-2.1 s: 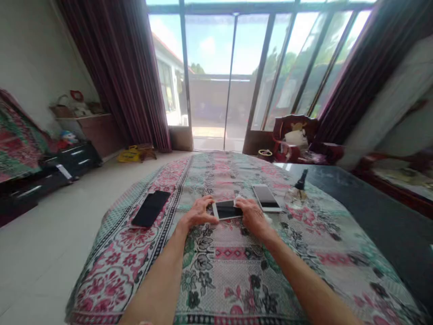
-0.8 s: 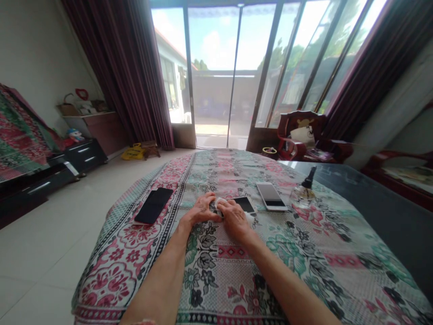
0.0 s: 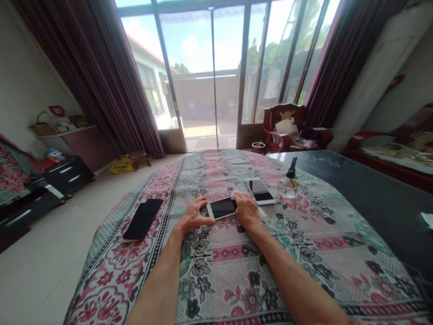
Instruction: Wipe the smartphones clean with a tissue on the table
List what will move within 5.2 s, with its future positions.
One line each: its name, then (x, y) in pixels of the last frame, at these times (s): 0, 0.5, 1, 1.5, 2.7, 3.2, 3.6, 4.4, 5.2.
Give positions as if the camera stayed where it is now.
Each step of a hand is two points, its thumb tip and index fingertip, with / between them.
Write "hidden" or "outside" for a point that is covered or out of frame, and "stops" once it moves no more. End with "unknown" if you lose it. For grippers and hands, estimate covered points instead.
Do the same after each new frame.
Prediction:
white smartphone: (223, 209) (230, 203) (224, 208) (220, 209) (223, 208) (223, 206) (226, 205) (224, 207) (224, 209)
white tissue: (236, 196) (218, 207) (239, 198) (225, 200) (234, 204) (228, 209) (211, 221) (232, 207) (262, 210)
left hand: (212, 222)/(210, 205) (211, 222)/(211, 205) (211, 222)/(211, 205) (212, 222)/(212, 205) (210, 226)/(210, 204) (211, 225)/(210, 205) (204, 221)/(210, 204) stops
right hand: (237, 201)/(232, 200) (216, 217)/(214, 215) (238, 204)/(234, 205) (224, 210)/(220, 208) (243, 210)/(231, 206) (233, 215)/(223, 214) (215, 229)/(207, 229) (235, 215)/(227, 211) (237, 201)/(231, 198)

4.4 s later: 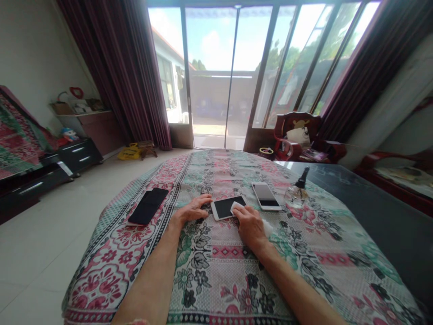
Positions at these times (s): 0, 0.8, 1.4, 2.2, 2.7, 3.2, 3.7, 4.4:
white tissue: (236, 208) (266, 215) (224, 200) (224, 201) (243, 201) (240, 211) (253, 205) (246, 210)
left hand: (204, 216)/(214, 203) (207, 216)/(214, 205) (205, 211)/(215, 206) (205, 211)/(214, 207) (223, 220)/(221, 198) (218, 220)/(223, 200) (217, 219)/(220, 197) (210, 220)/(216, 197)
right hand: (239, 216)/(231, 211) (242, 203)/(236, 199) (225, 209)/(218, 207) (228, 210)/(219, 208) (252, 209)/(241, 202) (247, 223)/(238, 217) (259, 213)/(249, 203) (252, 217)/(243, 208)

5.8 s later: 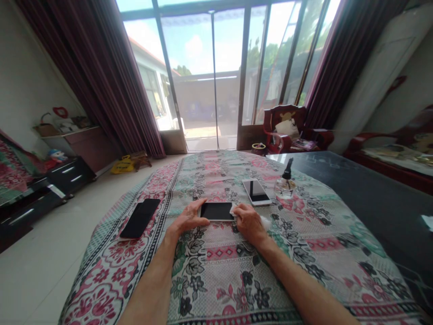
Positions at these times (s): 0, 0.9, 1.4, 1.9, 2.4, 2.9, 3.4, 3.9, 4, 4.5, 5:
white smartphone: (217, 211) (220, 209) (216, 203) (215, 201) stops
white tissue: (234, 209) (240, 204) (236, 200) (227, 202) (228, 202) (226, 204) (229, 201) (228, 202) (228, 202) (226, 204) (229, 201)
left hand: (208, 221)/(207, 199) (218, 221)/(222, 198) (213, 213)/(216, 191) (212, 212)/(216, 192) (213, 214)/(215, 192) (213, 214)/(214, 192) (215, 215)/(216, 193) (216, 215)/(215, 192) (216, 215)/(214, 192) (213, 213)/(212, 191) (212, 211)/(214, 189)
right hand: (239, 214)/(232, 216) (248, 208)/(240, 205) (243, 204)/(236, 199) (231, 205)/(225, 202) (232, 206)/(224, 204) (231, 207)/(223, 205) (232, 205)/(226, 205) (232, 206)/(226, 205) (231, 207)/(226, 206) (229, 208)/(223, 208) (235, 201)/(230, 198)

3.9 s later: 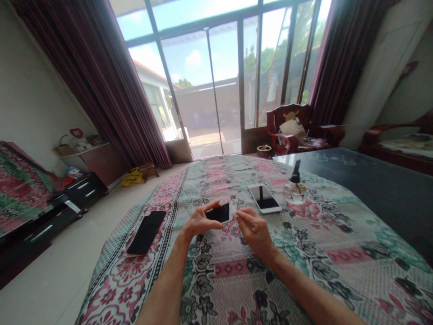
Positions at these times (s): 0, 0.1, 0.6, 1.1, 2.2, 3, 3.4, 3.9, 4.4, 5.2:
white smartphone: (219, 214) (218, 213) (217, 212) (219, 211) (220, 213) (221, 213) (222, 213) (217, 212) (217, 230) (220, 234)
white tissue: (234, 212) (234, 212) (232, 214) (235, 211) (232, 214) (233, 213) (237, 216) (238, 217) (238, 218) (240, 221)
left hand: (223, 227)/(220, 202) (222, 227)/(219, 201) (220, 224)/(218, 200) (217, 222)/(219, 199) (220, 226)/(221, 201) (221, 225)/(221, 201) (221, 225)/(222, 202) (220, 222)/(216, 209) (207, 207)/(200, 201) (211, 247)/(223, 215)

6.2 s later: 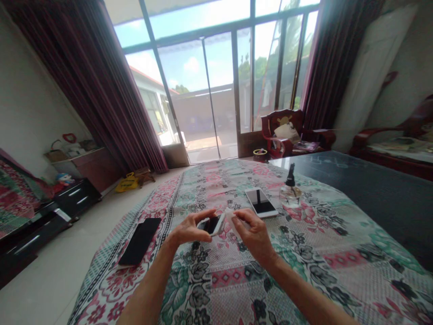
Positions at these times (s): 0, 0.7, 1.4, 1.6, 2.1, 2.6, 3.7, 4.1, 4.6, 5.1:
white smartphone: (212, 225) (211, 225) (209, 226) (211, 225) (210, 226) (210, 225) (209, 223) (201, 224) (197, 220) (200, 209)
white tissue: (230, 219) (223, 220) (221, 222) (225, 218) (225, 218) (222, 221) (222, 219) (227, 215) (212, 202) (213, 203)
left hand: (209, 240)/(215, 211) (210, 240)/(216, 211) (210, 240)/(216, 212) (210, 239)/(217, 214) (209, 238)/(217, 214) (209, 238)/(217, 213) (216, 233)/(215, 210) (200, 218)/(213, 209) (195, 213)/(208, 208) (203, 215)/(205, 201)
right hand: (234, 217)/(232, 218) (227, 225)/(220, 224) (225, 229)/(217, 225) (229, 225)/(222, 223) (228, 225)/(222, 224) (226, 228)/(219, 226) (227, 231)/(220, 227) (231, 218)/(229, 218) (218, 203)/(215, 202) (220, 203)/(217, 202)

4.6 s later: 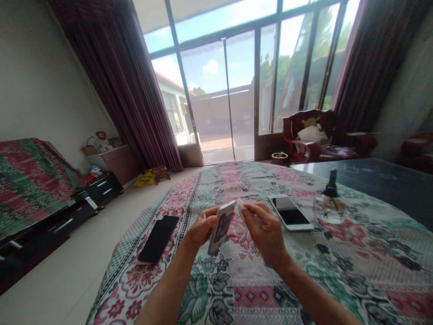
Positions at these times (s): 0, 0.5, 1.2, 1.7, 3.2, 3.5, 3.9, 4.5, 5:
white smartphone: (221, 227) (223, 214) (226, 224) (232, 237) (228, 235) (232, 233) (242, 224) (292, 208) (289, 209)
white tissue: (241, 209) (242, 209) (242, 220) (297, 243) (270, 301) stops
left hand: (219, 218)/(230, 213) (227, 220)/(226, 204) (233, 236)/(228, 211) (229, 250)/(240, 221) (217, 230)/(218, 226) (221, 226)/(222, 224) (237, 221)/(237, 219) (284, 204)/(284, 204) (281, 206)/(282, 205)
right hand: (245, 209)/(241, 208) (246, 209)/(242, 207) (243, 221)/(237, 220) (256, 224)/(254, 228) (247, 232)/(242, 237) unknown

